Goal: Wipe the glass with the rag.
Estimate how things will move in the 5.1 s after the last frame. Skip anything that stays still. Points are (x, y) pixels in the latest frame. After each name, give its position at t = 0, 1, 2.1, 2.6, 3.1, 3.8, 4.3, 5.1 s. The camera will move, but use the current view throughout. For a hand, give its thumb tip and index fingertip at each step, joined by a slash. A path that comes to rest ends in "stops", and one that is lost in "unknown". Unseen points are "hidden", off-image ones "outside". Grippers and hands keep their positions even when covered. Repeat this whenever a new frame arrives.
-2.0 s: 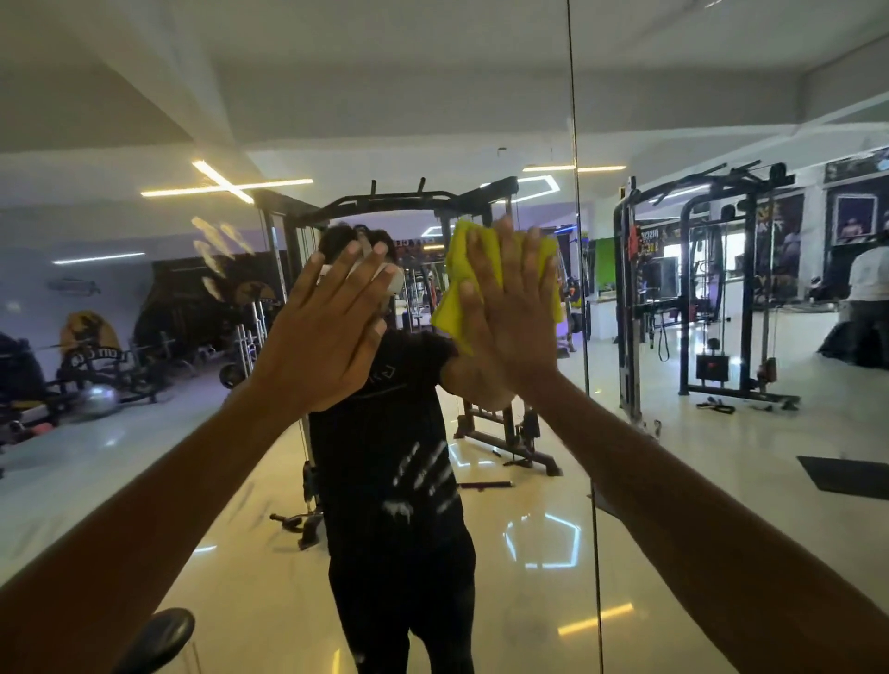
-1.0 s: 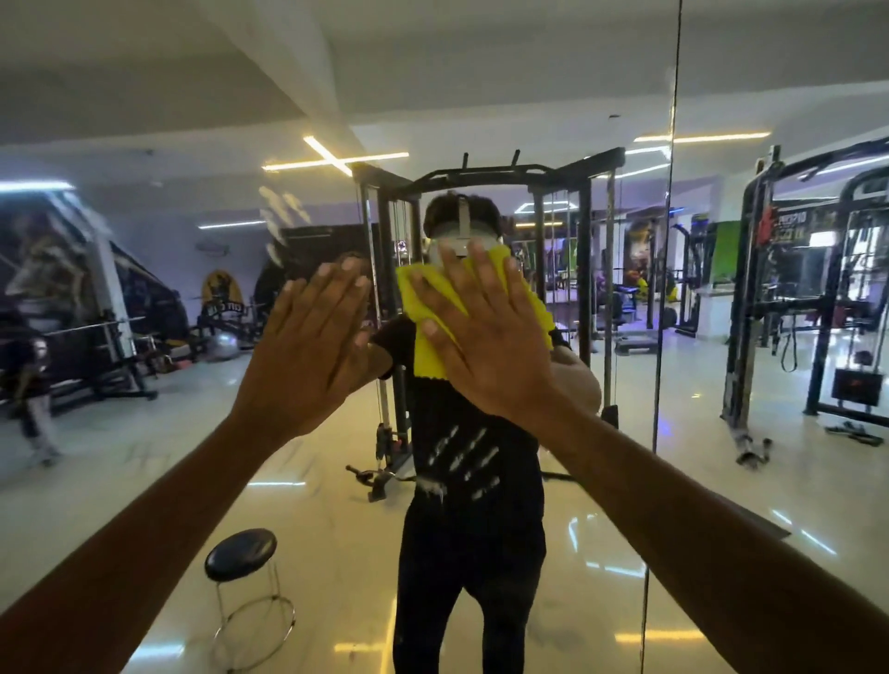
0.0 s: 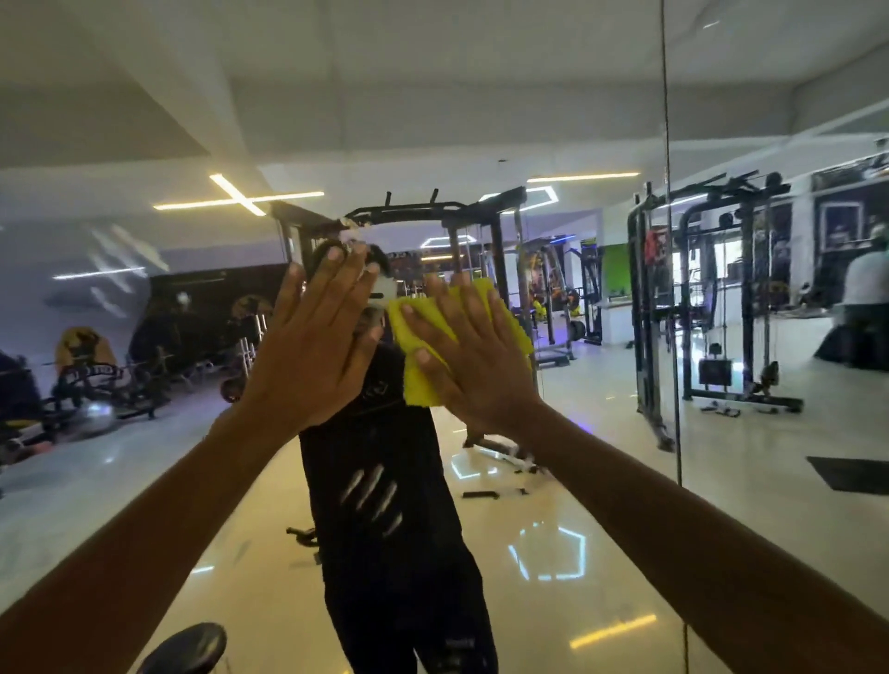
yellow rag: (456, 338) (423, 250) (407, 283) (382, 334) (369, 285) (330, 312) (304, 334) (302, 410)
left hand: (372, 322)/(363, 261) (323, 256)/(308, 189) (289, 250)/(293, 189) (287, 257)/(294, 200) (258, 245)/(266, 188) (225, 245)/(237, 189) (199, 255)/(217, 199) (197, 304)/(216, 247)
right hand: (424, 350)/(413, 295) (378, 259)/(372, 197) (363, 287)/(366, 227) (347, 353)/(335, 292) (339, 285)/(321, 228) (292, 335)/(268, 276) (276, 356)/(242, 303) (280, 438)/(247, 388)

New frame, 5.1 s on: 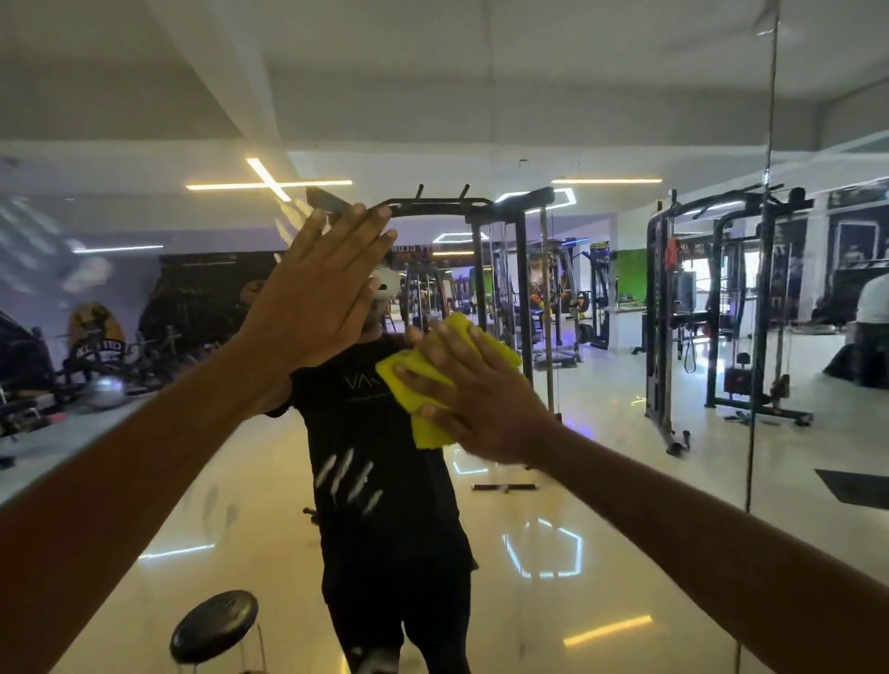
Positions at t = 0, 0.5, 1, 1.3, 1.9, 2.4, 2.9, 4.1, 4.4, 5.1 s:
yellow rag: (446, 377) (499, 330) (566, 272) (558, 303) (610, 235) (550, 260) (534, 247) (471, 227) (426, 272) (399, 257)
left hand: (377, 274)/(390, 224) (412, 294)/(423, 238) (479, 281)/(487, 230) (490, 283)/(497, 231) (500, 261)/(508, 209) (468, 236)/(470, 183) (448, 234)/(451, 180) (362, 229)/(370, 174) (335, 218)/(347, 168) (289, 218)/(300, 166)
right hand: (424, 401)/(400, 354) (474, 339)/(477, 287) (544, 265)/(557, 217) (533, 315)/(524, 264) (572, 233)/(587, 181) (513, 283)/(499, 229) (509, 258)/(488, 207) (441, 237)/(425, 181) (394, 294)/(370, 243) (353, 280)/(338, 222)

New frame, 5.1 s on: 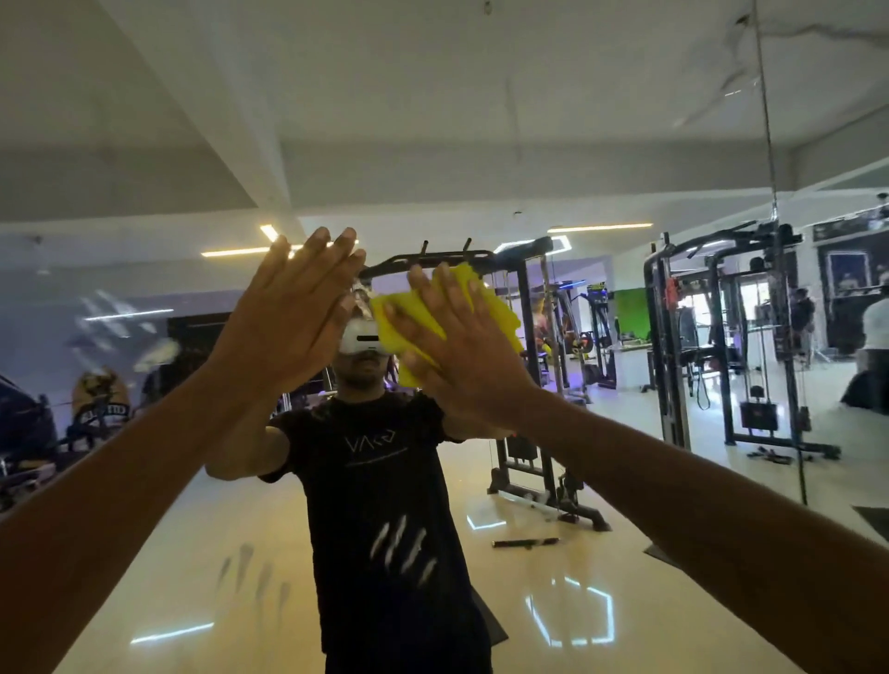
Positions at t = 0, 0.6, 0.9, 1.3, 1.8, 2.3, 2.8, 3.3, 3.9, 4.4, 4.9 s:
yellow rag: (447, 322) (463, 316) (412, 369) (400, 377) (411, 295) (395, 277) (338, 350) (358, 410) (366, 408) (398, 370) (425, 304)
left hand: (348, 293)/(355, 245) (347, 303)/(354, 252) (324, 307)/(334, 259) (310, 319)/(321, 271) (285, 318)/(299, 265) (254, 313)/(265, 260) (246, 302)/(262, 251) (244, 346)/(261, 291) (250, 362)/(273, 306) (320, 300)/(330, 249) (336, 278)/(346, 229)
right hand: (405, 346)/(390, 293) (434, 312)/(429, 263) (387, 385)/(363, 338) (374, 394)/(354, 344) (382, 294)/(374, 243) (348, 277)/(348, 221) (298, 373)/(287, 319) (330, 419)/(330, 363) (324, 409)/(342, 349) (358, 373)/(358, 317) (401, 316)/(384, 265)

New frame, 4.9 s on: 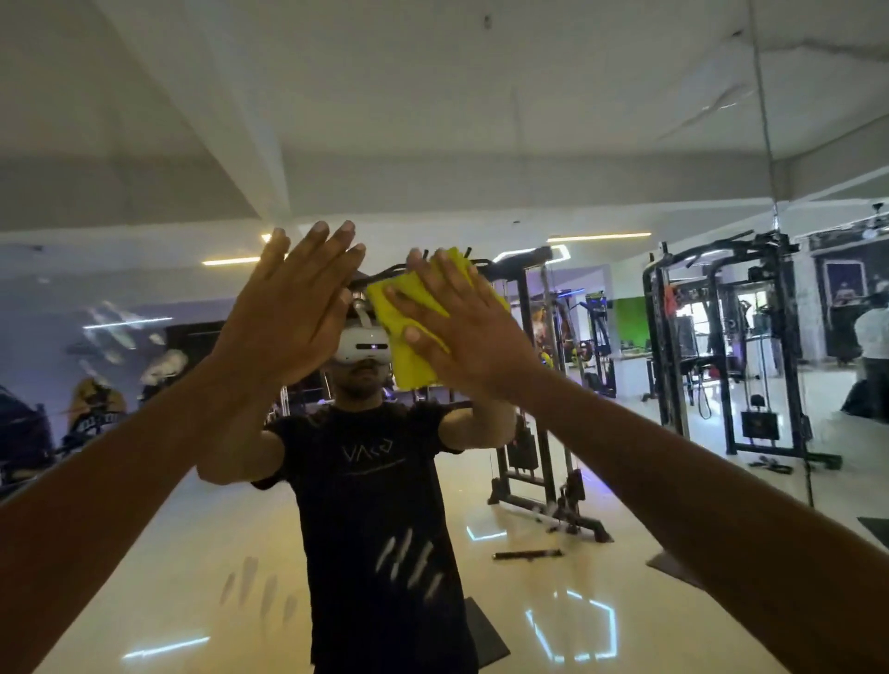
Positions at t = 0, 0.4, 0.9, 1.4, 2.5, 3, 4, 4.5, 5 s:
yellow rag: (433, 314) (418, 311) (427, 265) (413, 251) (399, 263) (424, 336) (283, 347) (288, 272) (224, 317)
left hand: (345, 289)/(355, 240) (325, 274)/(336, 221) (295, 280)/(307, 226) (276, 289)/(287, 238) (220, 292)/(237, 238) (295, 324)/(308, 272) (173, 307)/(192, 253) (124, 304)/(144, 249) (58, 319)/(87, 262)
right hand: (410, 326)/(393, 276) (395, 325)/(373, 278) (398, 266)/(388, 216) (374, 241)/(380, 194) (367, 255)/(370, 205) (379, 345)/(391, 289) (246, 367)/(222, 316) (249, 266)/(248, 212) (169, 327)/(168, 263)

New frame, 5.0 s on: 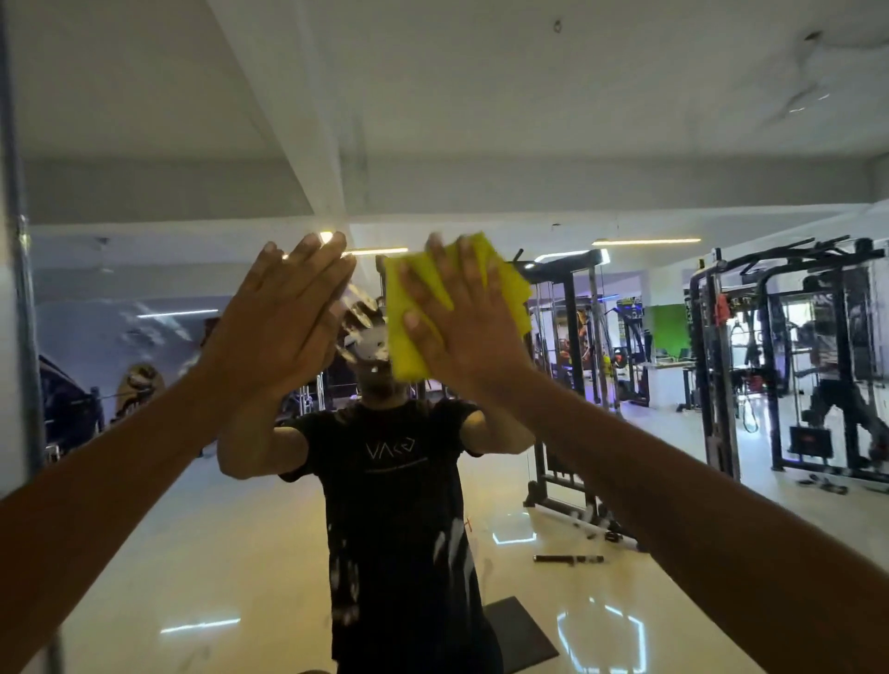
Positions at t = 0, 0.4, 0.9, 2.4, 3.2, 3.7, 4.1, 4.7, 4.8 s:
yellow rag: (453, 303) (434, 321) (400, 336) (331, 399) (398, 418) (451, 370) (452, 356) (449, 291) (401, 364)
left hand: (337, 299)/(347, 251) (316, 312)/(328, 261) (300, 315)/(312, 258) (253, 306)/(272, 255) (328, 334)/(349, 283) (361, 347)/(371, 287) (358, 333)/(374, 284) (327, 288)/(341, 238) (322, 285)/(336, 237)
right hand: (410, 310)/(408, 254) (384, 332)/(390, 268) (367, 354)/(348, 300) (296, 420)/(283, 360) (365, 446)/(357, 383) (422, 383)/(422, 323) (423, 371)/(418, 313) (400, 299)/(406, 246) (363, 393)/(347, 337)

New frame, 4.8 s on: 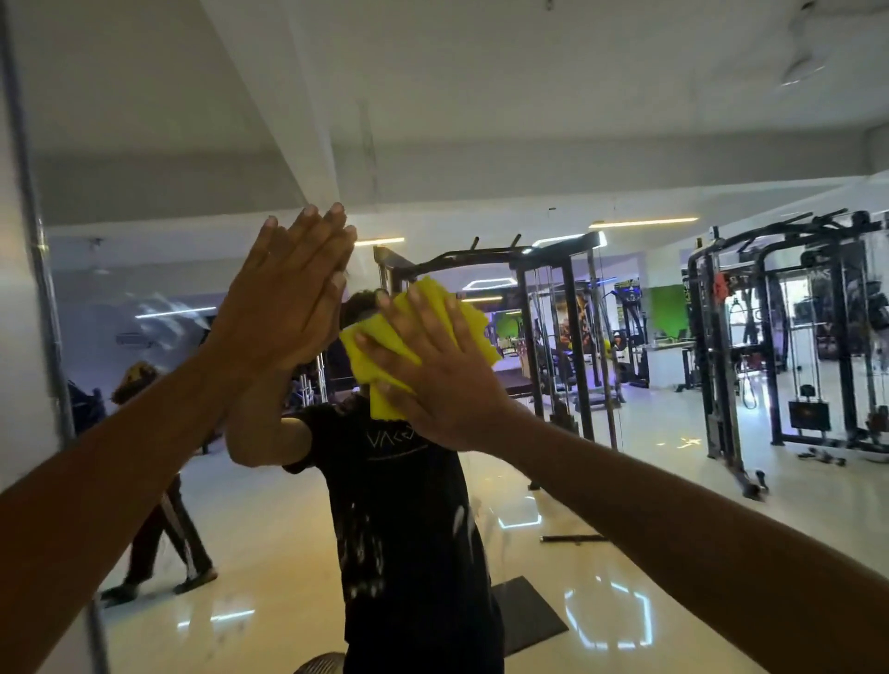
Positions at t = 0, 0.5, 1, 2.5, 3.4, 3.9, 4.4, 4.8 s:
yellow rag: (417, 345) (402, 307) (418, 246) (282, 397) (237, 341) (216, 324) (156, 348) (123, 333)
left hand: (338, 269)/(348, 222) (314, 284)/(327, 237) (276, 279)/(289, 226) (190, 318)/(210, 263) (91, 350)/(115, 290) (60, 339)/(72, 278) (37, 333)/(30, 268) (11, 336)/(5, 274)
right hand: (381, 374)/(363, 320) (371, 329)/(355, 275) (382, 249)/(382, 196) (260, 423)/(235, 368) (205, 348)/(207, 287) (168, 337)/(169, 274) (120, 384)/(95, 324) (90, 360)/(63, 302)

